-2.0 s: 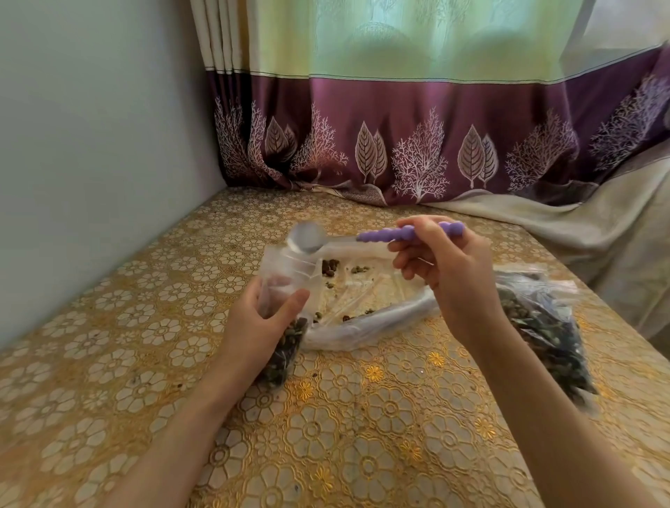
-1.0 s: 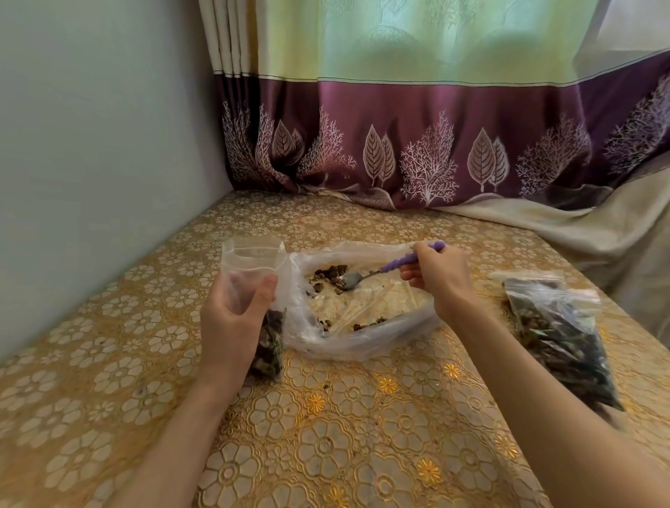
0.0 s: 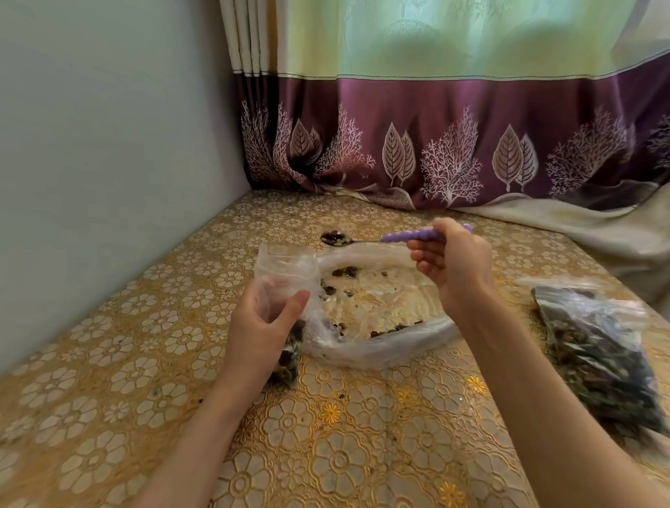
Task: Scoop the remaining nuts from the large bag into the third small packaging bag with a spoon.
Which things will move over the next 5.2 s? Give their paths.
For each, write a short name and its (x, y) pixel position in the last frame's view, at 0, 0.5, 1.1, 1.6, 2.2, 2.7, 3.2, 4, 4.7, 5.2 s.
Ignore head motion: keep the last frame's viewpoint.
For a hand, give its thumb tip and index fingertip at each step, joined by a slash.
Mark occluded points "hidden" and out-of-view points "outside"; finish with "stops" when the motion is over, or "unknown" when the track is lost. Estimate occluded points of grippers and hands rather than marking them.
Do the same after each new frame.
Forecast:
metal spoon with purple handle: (396, 237) (343, 228) (407, 251) (372, 265) (373, 266) (365, 220) (362, 210) (460, 267) (438, 289) (423, 308)
right hand: (428, 228)/(414, 238) (381, 204)/(362, 216) (428, 227)/(413, 248) (389, 244)/(368, 263) (406, 258)/(389, 265) (406, 192)/(387, 213) (402, 194)/(385, 200) (488, 228)/(467, 246) (460, 248)/(446, 266) (454, 280)/(440, 290)

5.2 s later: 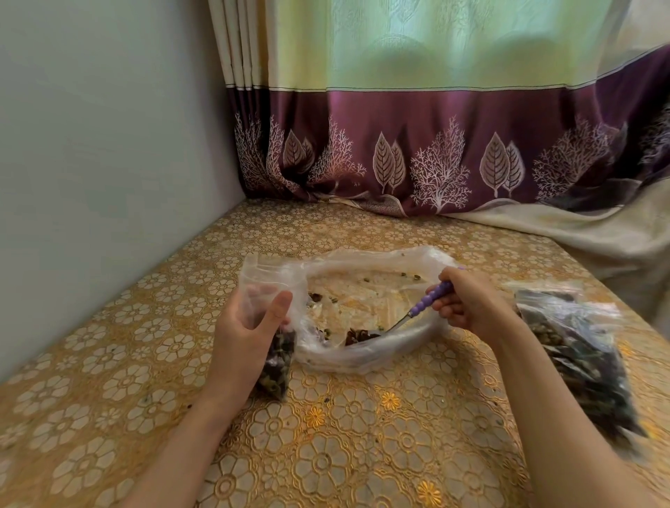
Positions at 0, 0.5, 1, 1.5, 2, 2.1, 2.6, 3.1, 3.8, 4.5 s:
metal spoon with purple handle: (409, 313) (412, 253) (340, 241) (406, 238) (425, 278) (420, 280) (389, 300) (392, 297) (358, 234) (379, 256)
small clear zip bag, partly filled with nuts: (269, 328) (284, 331) (278, 331) (272, 328) (270, 329) (270, 330) (272, 330) (278, 330) (280, 333) (254, 321)
left hand: (288, 296)/(280, 288) (312, 309)/(301, 294) (305, 305)/(297, 293) (292, 299)/(281, 285) (290, 299)/(278, 284) (291, 299)/(278, 284) (292, 297)/(278, 284) (301, 303)/(286, 295) (311, 305)/(296, 291) (276, 289)/(265, 271)
right hand: (439, 286)/(425, 295) (447, 232)/(435, 245) (373, 208)/(355, 226) (447, 212)/(428, 232) (447, 232)/(433, 261) (443, 233)/(430, 262) (403, 248)/(395, 279) (416, 260)/(407, 282) (403, 187)/(380, 222) (414, 220)/(398, 247)

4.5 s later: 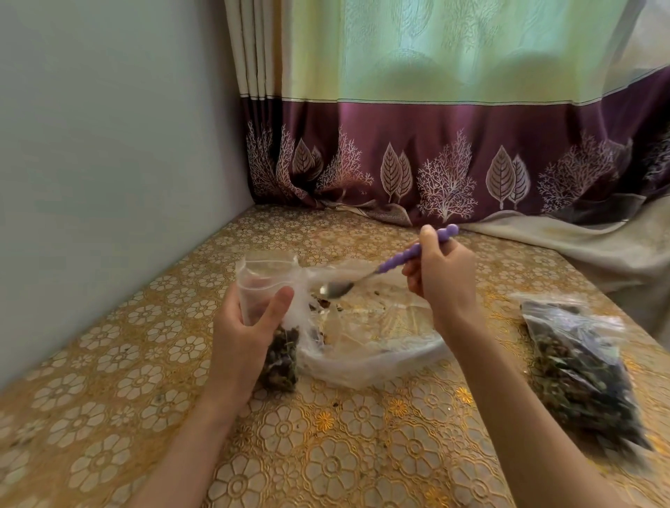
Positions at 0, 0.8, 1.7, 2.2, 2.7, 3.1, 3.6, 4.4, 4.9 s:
metal spoon with purple handle: (389, 264) (377, 297) (357, 301) (384, 280) (347, 239) (369, 234) (381, 282) (358, 287) (338, 296)
large translucent plastic bag with rolled rim: (378, 323) (378, 323) (378, 323) (378, 323) (378, 323) (378, 323) (378, 323) (369, 319) (350, 317)
left hand: (291, 293)/(280, 275) (282, 288)/(277, 280) (268, 282)/(268, 273) (288, 295)/(278, 283) (303, 303)/(279, 284) (298, 303)/(276, 286) (291, 308)/(273, 301) (282, 309)/(274, 292) (275, 303)/(273, 278)
right hand: (423, 230)/(408, 256) (394, 247)/(386, 283) (378, 294)/(357, 303) (416, 271)/(401, 278) (388, 209)/(366, 233) (405, 214)/(383, 233) (403, 252)/(383, 283) (380, 266)/(359, 292) (357, 293)/(341, 300)

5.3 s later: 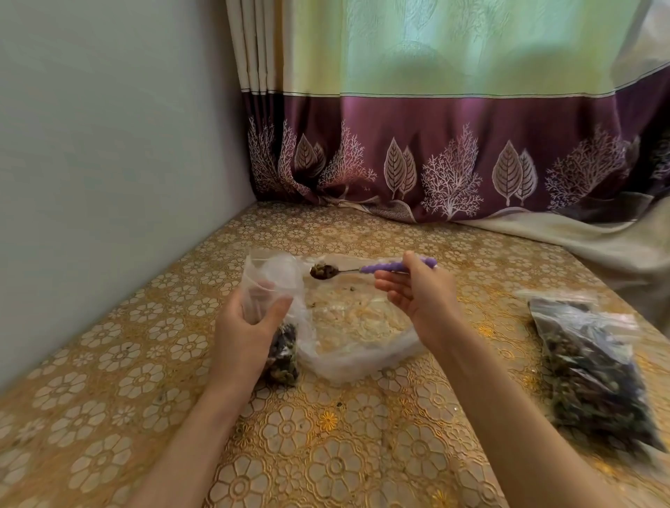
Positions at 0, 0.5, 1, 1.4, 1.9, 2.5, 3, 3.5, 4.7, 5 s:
metal spoon with purple handle: (373, 268) (338, 240) (370, 228) (364, 286) (350, 291) (344, 290) (370, 236) (329, 239) (367, 325) (370, 306)
small clear zip bag, partly filled with nuts: (272, 320) (273, 321) (272, 321) (257, 319) (258, 322) (259, 319) (259, 319) (264, 320) (264, 311) (239, 305)
large translucent plastic bag with rolled rim: (365, 316) (366, 315) (366, 315) (367, 313) (362, 312) (353, 311) (355, 311) (355, 312) (362, 325) (345, 321)
left hand: (293, 292)/(279, 284) (295, 294)/(272, 280) (294, 294)/(273, 279) (263, 278)/(266, 279) (258, 283)/(272, 287) (259, 280)/(279, 289) (269, 282)/(269, 282) (277, 285)/(269, 281) (286, 305)/(284, 290) (260, 295)/(250, 277)
right hand: (402, 255)/(380, 269) (373, 213)/(352, 240) (412, 203)/(387, 227) (384, 252)/(369, 286) (373, 270)/(348, 294) (364, 287)/(346, 294) (408, 221)/(384, 236) (365, 225)/(344, 232) (379, 267)/(373, 317) (393, 261)/(378, 303)

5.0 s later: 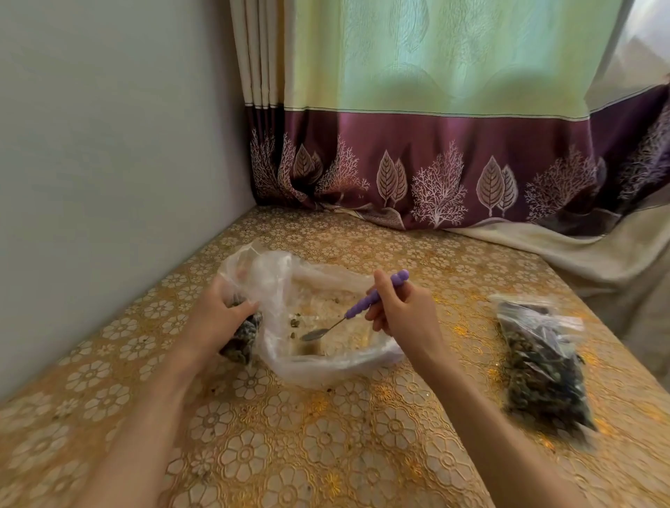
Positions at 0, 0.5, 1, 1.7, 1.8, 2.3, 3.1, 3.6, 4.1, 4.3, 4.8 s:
metal spoon with purple handle: (355, 309) (342, 309) (338, 306) (336, 250) (323, 258) (372, 261) (384, 284) (392, 297) (380, 315) (380, 310) (367, 249)
small clear zip bag, partly filled with nuts: (242, 306) (249, 282) (212, 291) (256, 323) (255, 324) (255, 328) (282, 341) (282, 341) (278, 338) (272, 332) (266, 337)
large translucent plastic bag with rolled rim: (333, 322) (339, 303) (326, 306) (308, 315) stops
left hand: (260, 297)/(251, 282) (268, 278)/(276, 265) (239, 274)/(234, 270) (280, 308)/(270, 316) (282, 303)/(266, 321) (278, 307)/(274, 309) (296, 326)/(285, 330) (295, 325)/(289, 335) (291, 316)/(280, 329) (287, 303)/(277, 318) (270, 357)/(285, 323)
right hand: (375, 271)/(361, 307) (363, 284)/(343, 313) (358, 290)/(337, 310) (371, 234)/(350, 252) (352, 246)/(337, 254) (411, 233)/(387, 255) (383, 236)/(383, 264) (385, 255)/(389, 281) (379, 274)/(383, 300) (388, 271)/(388, 295) (390, 215)/(383, 236)

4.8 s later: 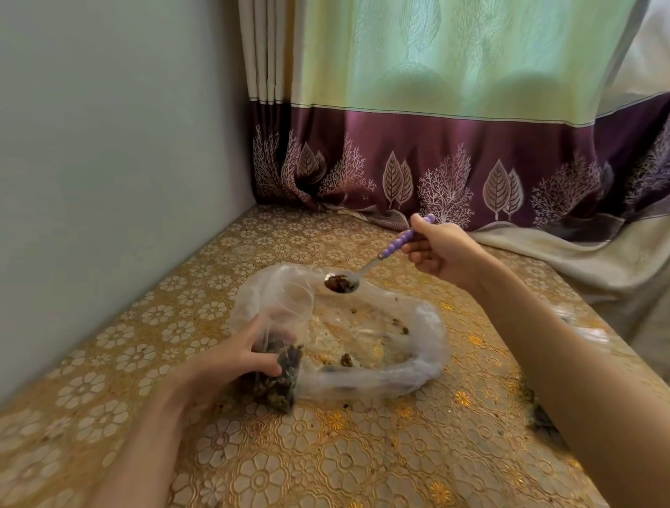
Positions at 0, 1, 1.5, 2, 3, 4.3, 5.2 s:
metal spoon with purple handle: (383, 253) (393, 270) (399, 315) (384, 324) (380, 268) (403, 340) (450, 274)
small clear zip bag, partly filled with nuts: (278, 347) (278, 332) (281, 333) (281, 333) (279, 332) (290, 327) (318, 346)
left hand: (284, 370)/(297, 331) (299, 359)/(296, 312) (298, 359)/(299, 313) (299, 352)/(299, 316) (302, 356)/(298, 314) (312, 336)/(310, 302) (333, 351)/(333, 327)
right hand: (408, 218)/(401, 240) (426, 239)/(409, 261) (412, 272)/(405, 299) (410, 285)/(398, 315) (416, 247)/(396, 266) (322, 293)/(336, 321) (474, 238)/(452, 266)

